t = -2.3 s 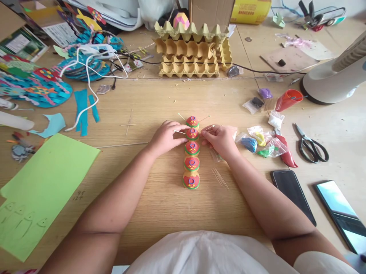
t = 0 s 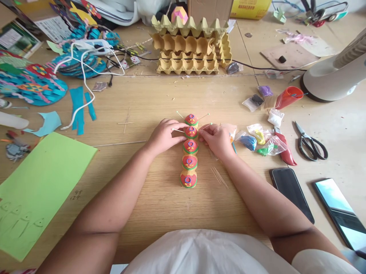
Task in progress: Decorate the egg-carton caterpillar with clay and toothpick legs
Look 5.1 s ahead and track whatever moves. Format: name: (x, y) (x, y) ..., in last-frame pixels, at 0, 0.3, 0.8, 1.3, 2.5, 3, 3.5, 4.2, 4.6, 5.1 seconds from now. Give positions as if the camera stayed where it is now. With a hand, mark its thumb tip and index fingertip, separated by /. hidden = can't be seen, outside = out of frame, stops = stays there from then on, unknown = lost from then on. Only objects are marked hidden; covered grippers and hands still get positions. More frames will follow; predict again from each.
right hand: (200, 131)/(199, 133) (200, 131)/(198, 134) (200, 131)/(198, 134) (200, 131)/(198, 135) (199, 133)/(199, 131) (204, 132)/(205, 128) (201, 129)/(203, 129) (201, 129)/(202, 131) (199, 133)/(199, 127) (200, 132)/(200, 133)

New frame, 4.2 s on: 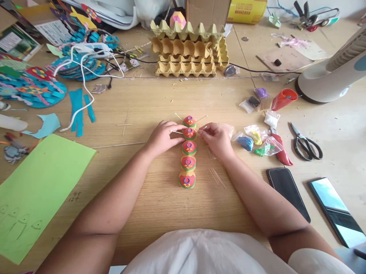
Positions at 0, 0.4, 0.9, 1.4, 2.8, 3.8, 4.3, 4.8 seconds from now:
wooden toothpick: hidden hidden hidden hidden hidden (214, 175) (194, 196) hidden
left hand: (185, 138)/(188, 129) (184, 138)/(187, 129) (185, 138)/(187, 129) (184, 139)/(187, 129) (155, 117)/(151, 109) (187, 189)/(195, 182) (188, 196)/(194, 198) (186, 190)/(192, 185)
right hand: (198, 131)/(200, 133) (197, 134)/(197, 128) (198, 133)/(198, 134) (198, 133)/(198, 134) (239, 135)/(232, 134) (216, 174)/(214, 179) (202, 197)/(193, 198) (218, 159)/(219, 147)

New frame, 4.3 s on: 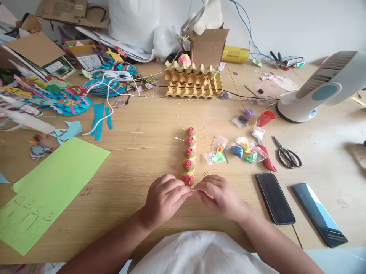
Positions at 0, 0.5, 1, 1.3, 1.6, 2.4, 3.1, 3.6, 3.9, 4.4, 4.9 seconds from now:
small bag of light green clay: (214, 158) (213, 159) (216, 159) (203, 180) (198, 191) (200, 193) (198, 190) (200, 195) (199, 196) (201, 190) (200, 188)
left hand: (188, 190)/(194, 190) (187, 186)/(192, 180) (187, 186)/(192, 181) (187, 191)/(194, 185) (190, 194)/(196, 192) (191, 192)/(196, 198) (189, 191)/(195, 191) (194, 196)/(199, 193) (193, 198)/(198, 196) (193, 193)/(197, 190) (191, 190)/(198, 184)
right hand: (200, 191)/(193, 191) (214, 163)/(215, 154) (222, 165)/(219, 165) (204, 190)/(202, 192) (198, 198)/(199, 204) (202, 195)/(202, 193) (199, 190)/(201, 198) (197, 198)/(199, 200) (196, 200)/(196, 201) (196, 195)/(199, 193) (198, 189)/(200, 191)

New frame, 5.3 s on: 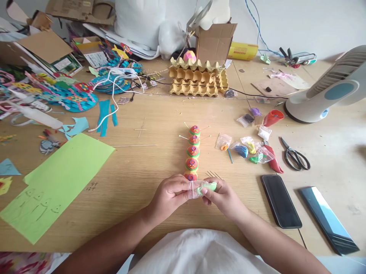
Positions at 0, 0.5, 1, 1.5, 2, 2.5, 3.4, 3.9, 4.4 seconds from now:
small bag of light green clay: (202, 189) (201, 194) (204, 189) (202, 193) (202, 198) (203, 197) (204, 200) stops
left hand: (196, 192)/(202, 186) (199, 197)/(203, 191) (194, 193)/(201, 185) (198, 196)/(203, 191) (198, 199)/(201, 197) (197, 201)/(207, 196) (199, 203)/(204, 199) (199, 203)/(207, 194) (198, 203)/(203, 198)
right hand: (200, 189)/(201, 192) (194, 198)/(201, 200) (204, 188)/(205, 195) (196, 197)/(202, 200) (196, 203)/(197, 202) (199, 199)/(201, 199) (198, 204)/(201, 201) (198, 203)/(203, 204) (198, 207)/(205, 208)

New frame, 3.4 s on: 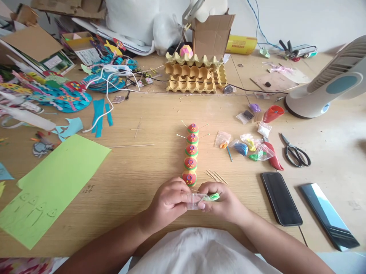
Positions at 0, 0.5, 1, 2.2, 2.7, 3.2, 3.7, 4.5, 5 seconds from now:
small bag of light green clay: (202, 200) (203, 201) (203, 202) (203, 199) (208, 185) (205, 188) (205, 188) (200, 189) (219, 176)
left hand: (198, 203)/(202, 200) (198, 204)/(206, 196) (196, 204)/(202, 199) (191, 200)/(196, 200) (181, 190)/(185, 191) (181, 189)/(189, 188) (187, 193)/(187, 191) (189, 194)/(186, 186) (188, 189)/(191, 180)
right hand: (197, 205)/(200, 202) (197, 204)/(202, 205) (197, 208)/(204, 209) (197, 202)/(200, 204) (207, 185)/(207, 189) (203, 189)/(203, 192) (202, 189)/(203, 192) (199, 193)/(197, 189) (217, 168)/(218, 173)

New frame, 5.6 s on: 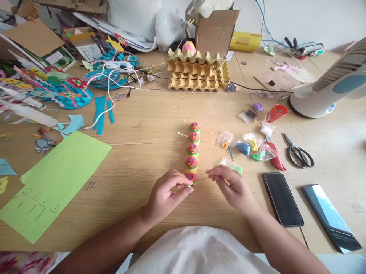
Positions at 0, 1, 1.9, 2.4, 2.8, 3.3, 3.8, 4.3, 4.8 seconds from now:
wooden toothpick: hidden (197, 187) (205, 188) (205, 192) (207, 191) (210, 190) (211, 188) (210, 188) (208, 190)
pinch of light green clay: (189, 186) (190, 188) (193, 195) (197, 193) (198, 193) hidden hidden hidden hidden
left hand: (191, 187)/(191, 185) (192, 189)/(197, 189) (198, 199)/(194, 196) (197, 197)/(196, 193) (194, 193)/(198, 191) (195, 195)/(199, 193) (194, 196)/(201, 195) (192, 191)/(196, 194) (189, 189)/(191, 190)
right hand: (219, 173)/(209, 172) (204, 188)/(198, 189) (201, 191)/(201, 193) (196, 194)/(197, 199) (197, 194)/(196, 195) (197, 196)/(196, 196) (196, 197)/(198, 196) (200, 190)/(202, 192) (195, 201)/(198, 202)

